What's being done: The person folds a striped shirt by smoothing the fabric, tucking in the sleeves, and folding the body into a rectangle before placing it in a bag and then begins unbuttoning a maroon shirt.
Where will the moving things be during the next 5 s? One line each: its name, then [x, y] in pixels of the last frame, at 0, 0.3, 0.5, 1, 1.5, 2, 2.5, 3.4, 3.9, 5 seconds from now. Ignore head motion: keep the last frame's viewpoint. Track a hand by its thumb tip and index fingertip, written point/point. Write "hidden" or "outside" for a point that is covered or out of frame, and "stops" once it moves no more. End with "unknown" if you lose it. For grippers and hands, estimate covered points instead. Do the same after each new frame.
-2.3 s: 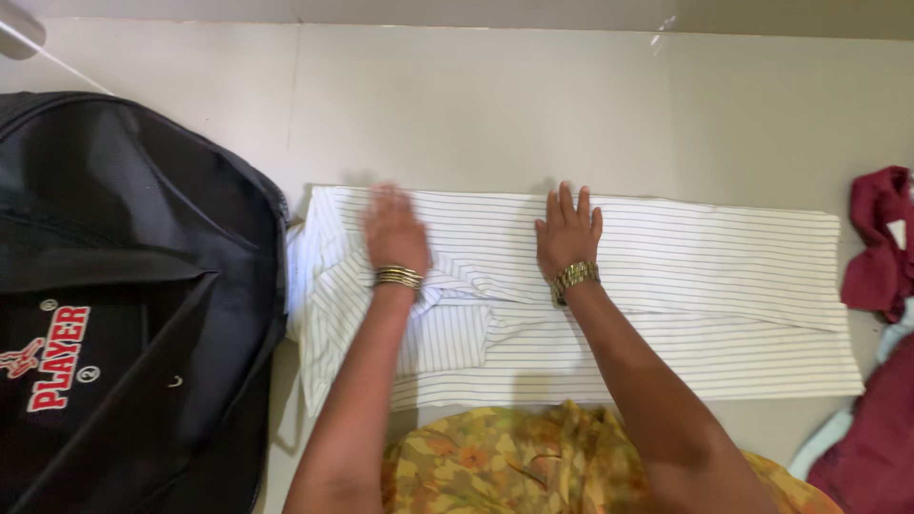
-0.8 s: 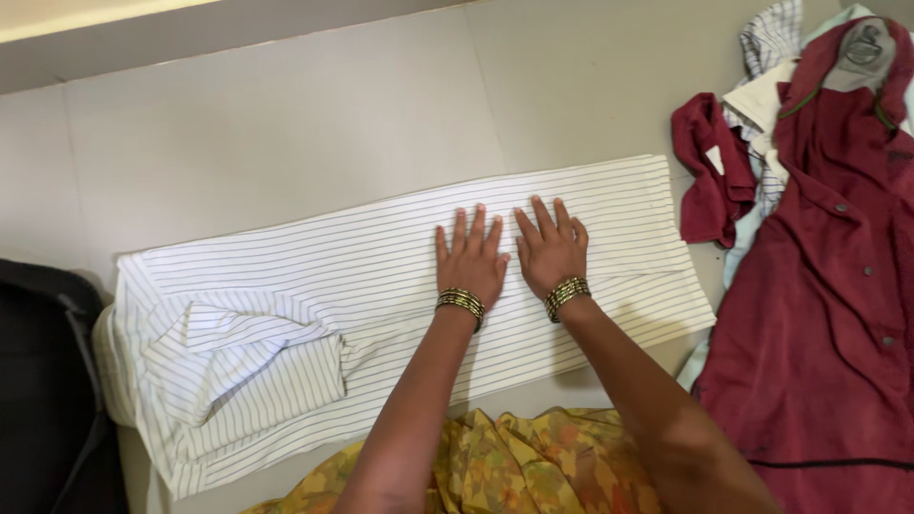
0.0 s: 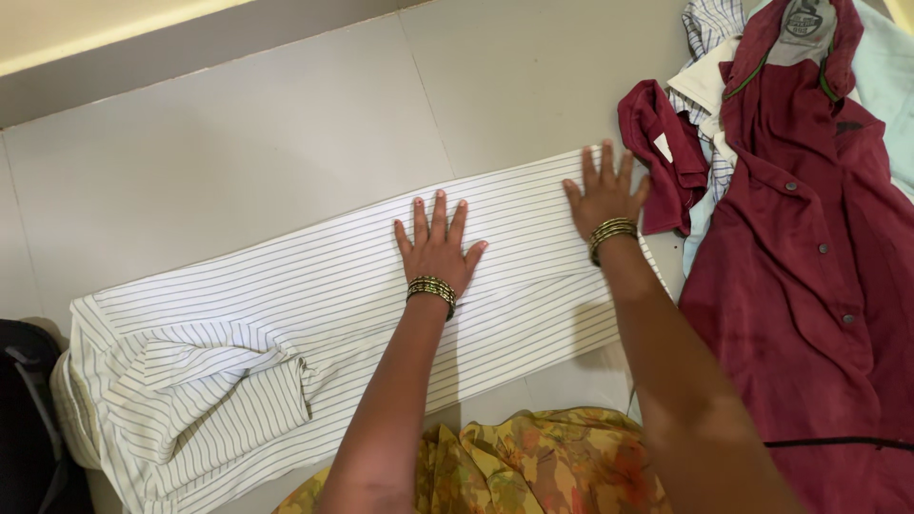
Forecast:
white striped shirt: [371, 321] [371, 321] [371, 321] [371, 321] [403, 280] [426, 256] [436, 263] [410, 296] [399, 301] [366, 308]
left hand: [486, 242]/[463, 204] [511, 289]/[499, 243] [510, 293]/[498, 250] [475, 318]/[450, 276] [317, 331]/[304, 325] [155, 337]/[139, 334] [157, 349]/[160, 337] [171, 416]/[198, 386] [169, 407]/[169, 385] [117, 391]/[125, 376]
right hand: [566, 180]/[587, 148] [546, 257]/[552, 224] [547, 268]/[561, 230] [570, 240]/[585, 207] [444, 394]/[427, 353] [453, 398]/[436, 346] [466, 403]/[445, 360] [462, 409]/[441, 359] [363, 351]/[360, 322] [225, 298]/[223, 292]

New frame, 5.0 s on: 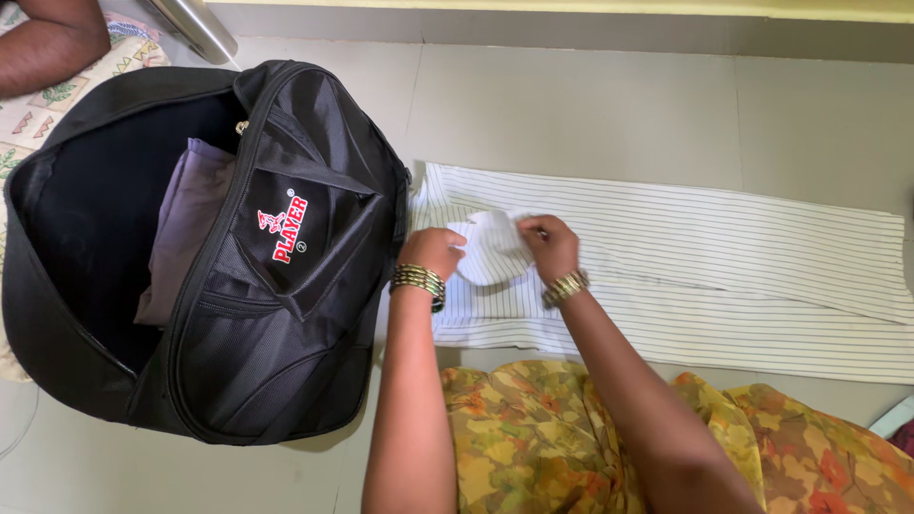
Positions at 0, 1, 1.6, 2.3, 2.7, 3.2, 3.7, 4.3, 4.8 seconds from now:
left hand: [462, 255]/[463, 249] [458, 278]/[469, 271] [443, 279]/[451, 267] [443, 227]/[441, 222] [459, 218]/[442, 196] [461, 213]/[427, 190] [444, 258]/[429, 209] [434, 233]/[426, 220] [500, 239]/[491, 210]
right hand: [524, 231]/[525, 226] [542, 273]/[542, 234] [548, 284]/[546, 269] [554, 242]/[557, 241] [552, 240]/[565, 215] [561, 234]/[567, 215] [563, 269]/[573, 258] [578, 258]/[566, 245] [506, 250]/[502, 224]

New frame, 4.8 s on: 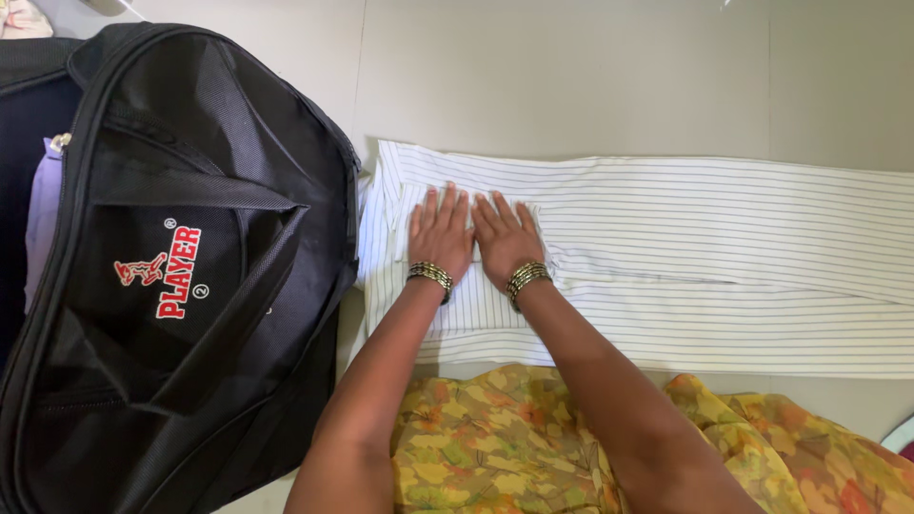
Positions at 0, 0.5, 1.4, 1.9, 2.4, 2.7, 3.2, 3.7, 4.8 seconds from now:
left hand: [473, 222]/[460, 188] [459, 218]/[446, 182] [485, 209]/[473, 174] [459, 203]/[446, 170] [455, 194]/[428, 160] [515, 194]/[514, 182] [562, 221]/[538, 191] [591, 212]/[570, 177] [668, 259]/[653, 218]
right hand: [480, 235]/[473, 205] [486, 211]/[500, 176] [500, 217]/[508, 181] [509, 199]/[509, 172] [521, 204]/[540, 167] [578, 209]/[573, 210] [627, 219]/[653, 196] [618, 210]/[628, 178] [760, 253]/[789, 227]

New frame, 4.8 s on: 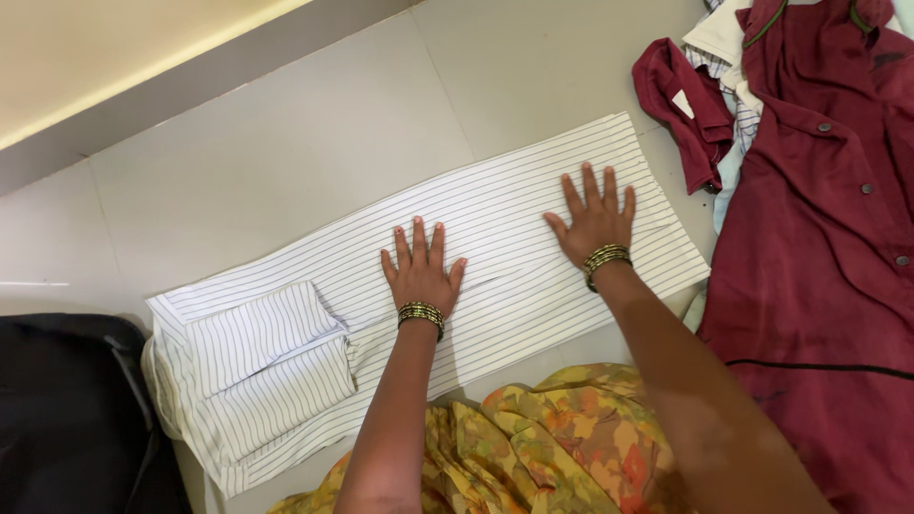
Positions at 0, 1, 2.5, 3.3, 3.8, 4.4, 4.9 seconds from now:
white striped shirt: [428, 300] [425, 284] [358, 305] [344, 321] [337, 321] [340, 313] [350, 303]
left hand: [463, 258]/[438, 224] [447, 401]/[432, 352] [446, 449]/[452, 404] outside [447, 365]/[438, 349] [410, 345]/[415, 334] [408, 349]/[412, 342]
right hand: [545, 213]/[564, 176] [624, 211]/[648, 202] [451, 317]/[444, 287] [482, 329]/[478, 292] [534, 331]/[544, 280] [542, 291]/[545, 282] [555, 269]/[547, 263]

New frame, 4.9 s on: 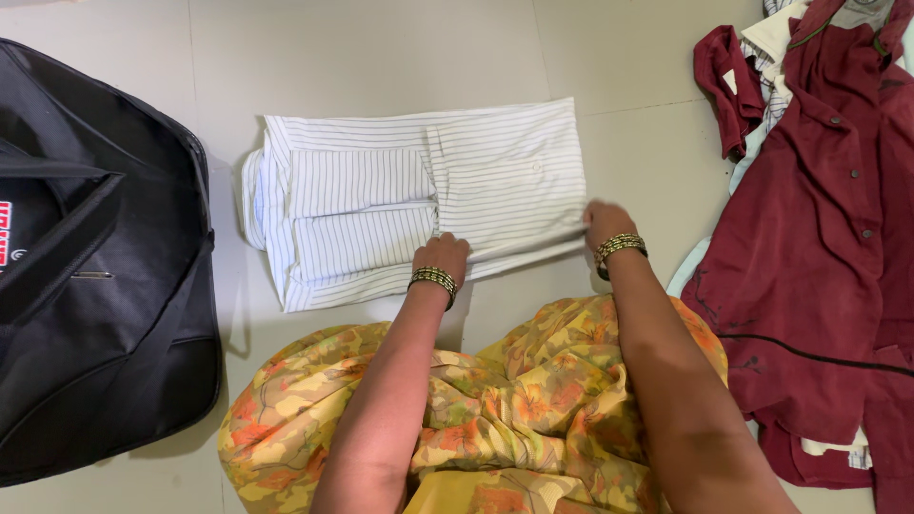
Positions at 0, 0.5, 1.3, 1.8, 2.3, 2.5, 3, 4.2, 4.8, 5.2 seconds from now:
white striped shirt: [421, 200] [423, 195] [417, 200] [422, 191] [436, 182] [442, 173] [444, 172] [453, 177] stops
left hand: [456, 259]/[459, 256] [493, 238]/[484, 240] [495, 226]/[478, 188] [460, 168]/[442, 150] [433, 143]/[428, 142] [460, 147]/[471, 139] [488, 166]/[462, 143] [504, 205]/[491, 168] [479, 244]/[457, 204] [460, 248]/[431, 214]
right hand: [595, 227]/[589, 221] [576, 219]/[582, 216] [514, 212]/[516, 179] [511, 209]/[513, 174] [515, 208]/[515, 173] [524, 192]/[522, 182] [534, 166]/[561, 146] [514, 181]/[525, 153] [566, 200]/[601, 175] [493, 246]/[491, 208]

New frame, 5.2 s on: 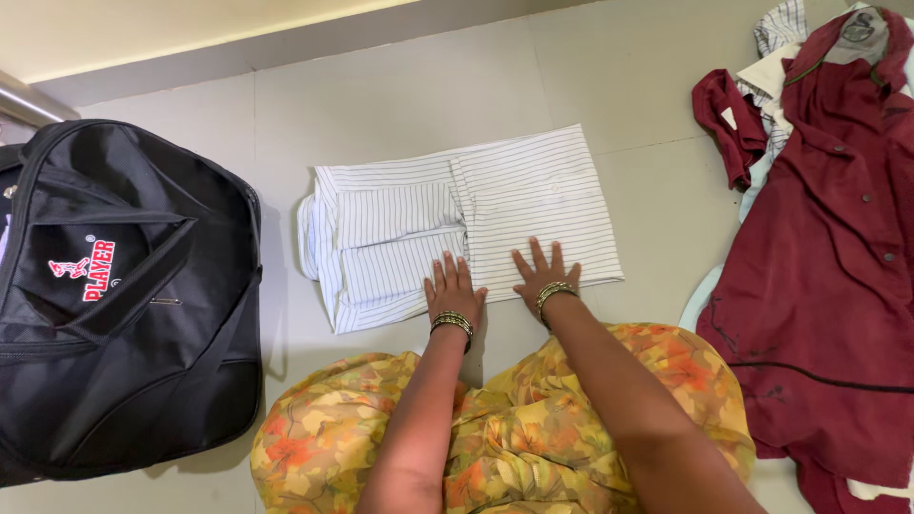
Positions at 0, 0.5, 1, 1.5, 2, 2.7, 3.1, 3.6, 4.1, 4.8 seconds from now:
white striped shirt: [460, 228] [460, 228] [492, 221] [486, 225] [433, 235] [462, 252] [471, 249] [483, 272] [490, 248] [485, 253]
left hand: [484, 287]/[459, 256] [517, 289]/[491, 255] [511, 293]/[493, 258] [444, 249]/[441, 241] [379, 264]/[372, 262] [470, 307]/[458, 308] [431, 285]/[434, 264] [458, 286]/[459, 283] [418, 295]/[413, 299] [441, 295]/[445, 296]
right hand: [516, 285]/[514, 250] [553, 270]/[559, 234] [620, 226]/[648, 227] [612, 189]/[617, 184] [401, 274]/[394, 248] [516, 312]/[521, 295] [487, 331]/[485, 295] [568, 306]/[564, 283] [444, 329]/[442, 301] [452, 303]/[448, 289]

